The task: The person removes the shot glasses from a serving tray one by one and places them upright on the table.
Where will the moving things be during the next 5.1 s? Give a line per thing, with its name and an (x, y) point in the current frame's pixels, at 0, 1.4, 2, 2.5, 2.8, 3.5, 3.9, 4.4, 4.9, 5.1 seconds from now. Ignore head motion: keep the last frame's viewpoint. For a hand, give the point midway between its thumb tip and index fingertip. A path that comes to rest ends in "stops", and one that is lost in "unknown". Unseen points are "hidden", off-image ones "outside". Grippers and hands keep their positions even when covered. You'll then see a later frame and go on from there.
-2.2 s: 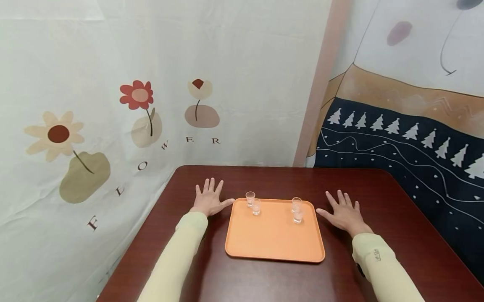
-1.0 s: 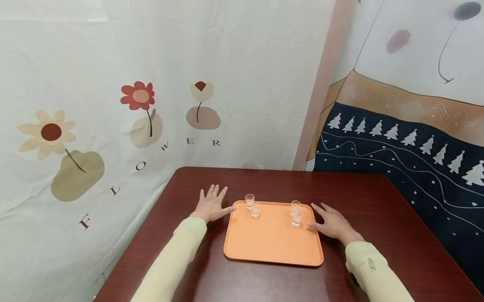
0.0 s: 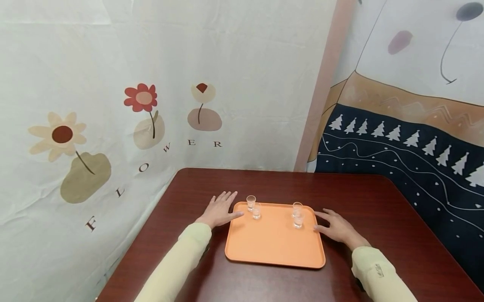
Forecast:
clear shot glass: (251, 203) (251, 202) (251, 203) (244, 197) (240, 195) (223, 196) (222, 198) stops
left hand: (233, 203) (244, 201) (245, 203) (239, 198) (234, 196) (217, 196) (216, 198) (215, 187) (225, 182) (230, 183)

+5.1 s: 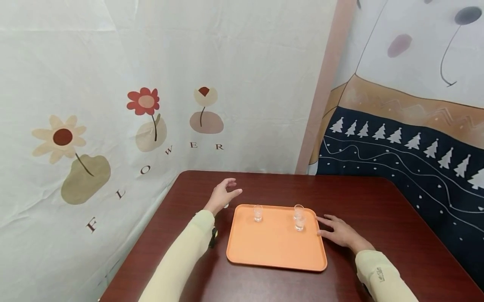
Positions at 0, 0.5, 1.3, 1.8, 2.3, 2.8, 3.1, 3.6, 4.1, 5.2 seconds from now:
clear shot glass: (258, 214) (258, 214) (258, 214) (258, 215) (256, 212) (245, 210) (237, 209) (223, 211) stops
left hand: (231, 185) (240, 192) (250, 210) (252, 213) (249, 212) (239, 209) (231, 209) (217, 210) (216, 209) (219, 193)

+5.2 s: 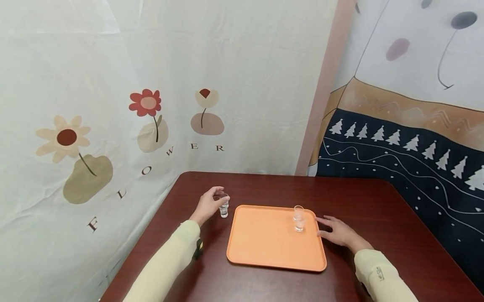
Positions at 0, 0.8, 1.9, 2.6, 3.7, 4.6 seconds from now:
clear shot glass: (299, 224) (299, 224) (299, 224) (299, 225) (264, 210) (234, 215)
left hand: (219, 194) (258, 201) (291, 222) (294, 223) (258, 210) (229, 215)

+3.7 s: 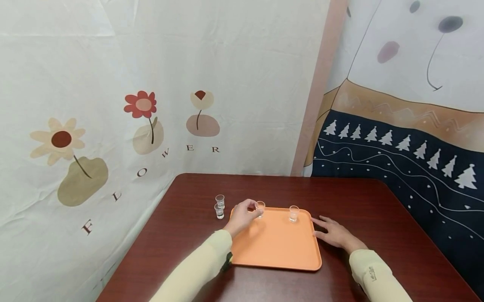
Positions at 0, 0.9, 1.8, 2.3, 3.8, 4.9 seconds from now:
clear shot glass: (259, 211) (230, 215) (216, 220) stops
left hand: (254, 210) (224, 216) (210, 219) (209, 217) (259, 203) (283, 210)

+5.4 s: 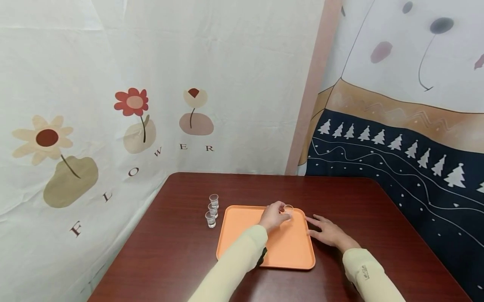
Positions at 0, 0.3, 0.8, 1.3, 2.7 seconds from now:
clear shot glass: (288, 213) (288, 213) (281, 211) (265, 209) (232, 217)
left hand: (283, 212) (282, 212) (275, 211) (260, 209) (225, 217)

